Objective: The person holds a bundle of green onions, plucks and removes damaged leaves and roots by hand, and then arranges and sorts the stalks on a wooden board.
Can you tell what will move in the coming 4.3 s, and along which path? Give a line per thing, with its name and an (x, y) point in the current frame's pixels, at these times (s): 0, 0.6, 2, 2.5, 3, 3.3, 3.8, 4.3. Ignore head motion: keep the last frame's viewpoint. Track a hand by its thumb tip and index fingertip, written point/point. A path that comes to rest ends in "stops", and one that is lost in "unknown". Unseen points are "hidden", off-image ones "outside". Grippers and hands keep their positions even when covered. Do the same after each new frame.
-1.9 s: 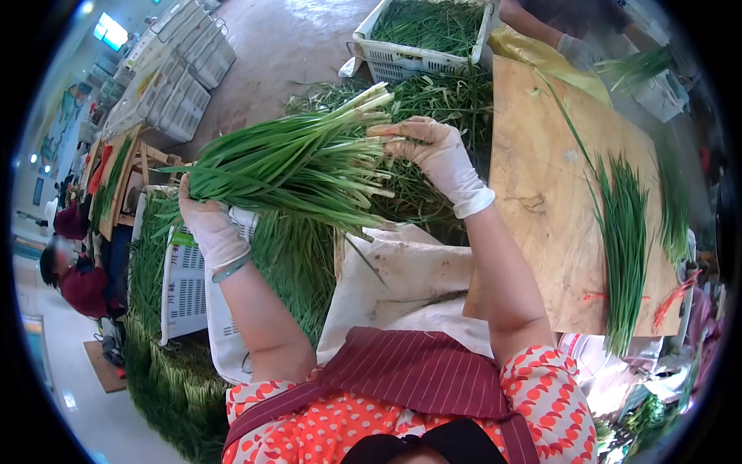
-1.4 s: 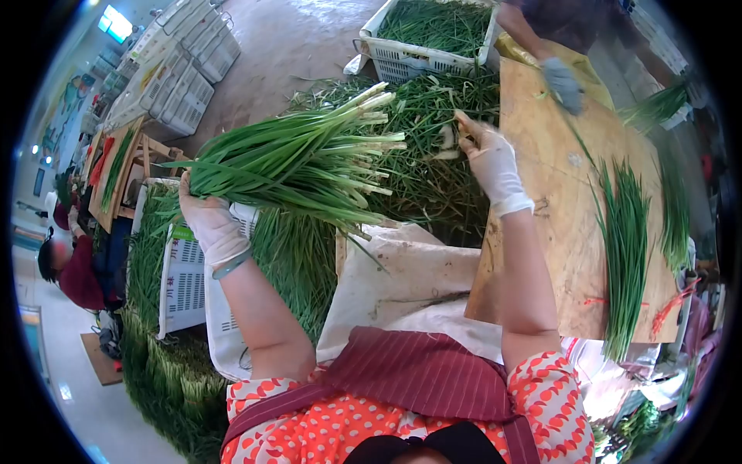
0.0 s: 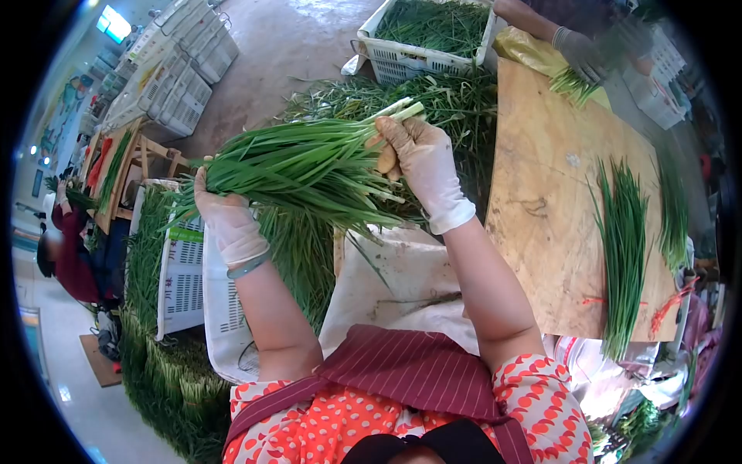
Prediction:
bundle of green onions: (301, 169) (295, 171) (294, 163) (288, 166) (279, 167) (271, 174) (276, 182) (292, 180)
left hand: (200, 171)/(206, 159) (195, 182)/(199, 166) (188, 184)/(191, 169) (180, 189)/(186, 180) (166, 199)/(171, 186) (156, 208)/(157, 195) (165, 197)/(177, 167) (170, 193)/(180, 168)
right hand: (379, 122)/(376, 146) (449, 119)/(446, 114) (463, 136)/(443, 130) (371, 140)/(362, 118) (394, 145)/(383, 148) (464, 109)/(462, 90) (371, 211)/(369, 195) (398, 166)/(385, 167)

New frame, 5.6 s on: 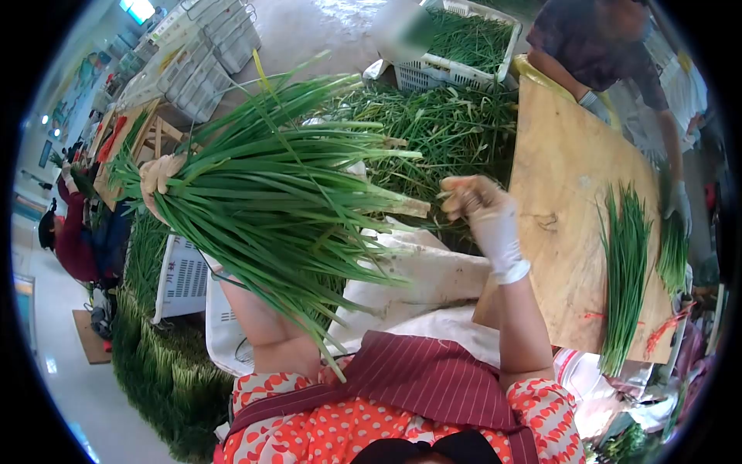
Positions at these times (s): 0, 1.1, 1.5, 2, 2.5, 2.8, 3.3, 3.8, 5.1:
left hand: (143, 188)/(146, 198) (153, 172)/(159, 178) (157, 189)/(156, 186) (162, 222)/(148, 192) unknown
right hand: (453, 195)/(444, 192) (376, 212)/(341, 194) (361, 255)/(355, 255) (370, 148)/(362, 123) (550, 136)/(542, 128) (439, 168)/(440, 141) (409, 206)/(403, 199) (380, 220)/(368, 192) (401, 197)/(381, 205)

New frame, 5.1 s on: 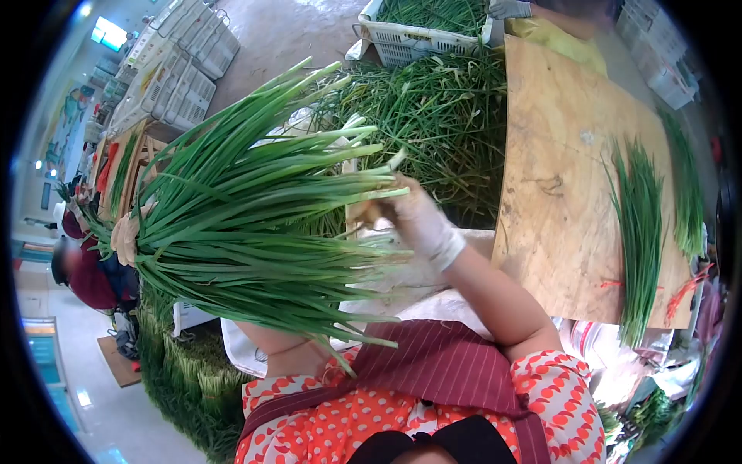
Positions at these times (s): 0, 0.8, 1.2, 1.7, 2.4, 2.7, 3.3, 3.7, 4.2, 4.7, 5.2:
bundle of green onions: hidden (254, 221) (253, 221) (259, 228) (254, 210) (260, 199) (253, 204) (249, 208) (250, 210) (248, 212) (252, 207)
right hand: (376, 181)/(358, 192) (378, 161)/(368, 147) (445, 99)/(443, 94) (391, 173)/(388, 187) (358, 205)/(347, 195) (379, 159)/(363, 167) (384, 176)/(377, 166) (488, 107)/(489, 94) (347, 191)/(337, 185) (361, 205)/(359, 197) (353, 169)/(343, 163)

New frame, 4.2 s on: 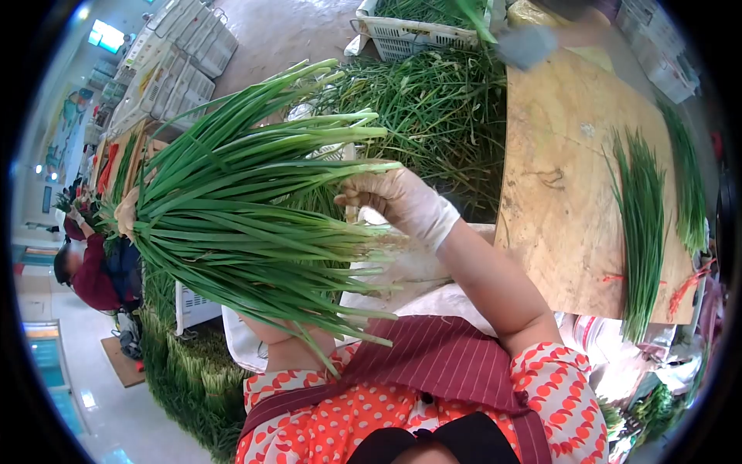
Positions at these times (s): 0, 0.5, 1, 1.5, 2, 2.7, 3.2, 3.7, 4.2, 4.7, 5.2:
left hand: (133, 231)/(130, 239) (140, 231)/(133, 238) (147, 231)/(139, 237) (151, 229)/(144, 234) (149, 234)/(141, 239) (145, 221)/(143, 230) (143, 226)/(146, 234) (143, 216)/(143, 219) (155, 215)/(147, 206) (153, 228)/(142, 218) (157, 222)/(147, 207)
right hand: (344, 185)/(334, 180) (359, 199)/(357, 192) (350, 163)/(340, 158) (363, 171)/(350, 171) (481, 137)/(468, 135) (358, 168)/(344, 164) (446, 121)/(435, 117) (364, 179)/(359, 162) (380, 171)/(370, 157) (411, 155)/(411, 113) (372, 194)/(352, 166)

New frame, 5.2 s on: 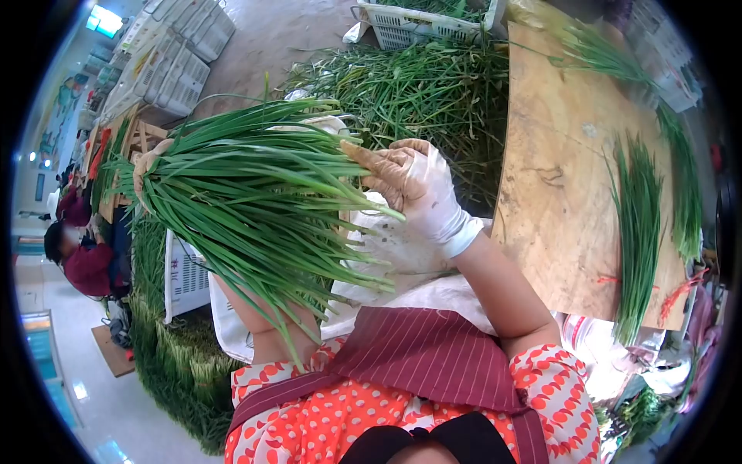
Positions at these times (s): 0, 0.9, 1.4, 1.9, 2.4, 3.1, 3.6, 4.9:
bundle of green onions: (253, 195) (253, 194) (255, 191) (249, 191) (255, 195) (250, 197) (255, 191) (352, 89)
left hand: (145, 209)/(135, 193) (147, 203)/(143, 205) (131, 186)/(132, 196) (134, 185)/(137, 190) (142, 177)/(146, 176) (138, 177)/(145, 165) (146, 173)/(153, 161) outside
right hand: (370, 183)/(350, 153) (388, 145)/(378, 141) (385, 147)/(379, 139) (373, 182)/(363, 152) (365, 177)/(357, 139) (461, 111)/(473, 85) (371, 156)/(362, 150) (356, 104)/(346, 78)

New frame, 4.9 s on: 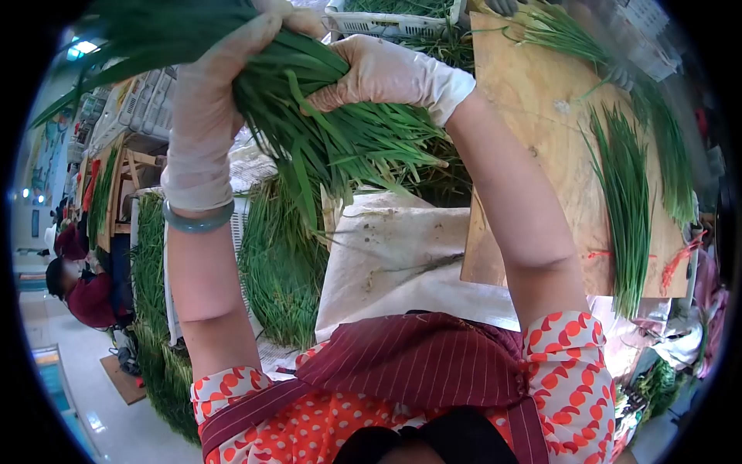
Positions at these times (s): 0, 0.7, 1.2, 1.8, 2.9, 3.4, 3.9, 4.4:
bundle of green onions: (296, 99) (281, 104) (272, 118) (263, 127) (266, 173) (269, 177) (262, 183) (256, 186)
left hand: (262, 18)/(287, 2) (159, 106)/(172, 90) (186, 130)/(185, 120) (161, 163)/(165, 150) (164, 204)/(164, 188) (166, 217)/(166, 200) (158, 226)/(155, 207) (153, 227)/(149, 213)
right hand: (304, 111)/(298, 89) (385, 166)/(399, 119) (356, 155)/(358, 145) (418, 102)/(411, 102) (329, 125)/(327, 114) (447, 73)/(452, 66) (310, 115)/(308, 109) (342, 119)/(336, 129)

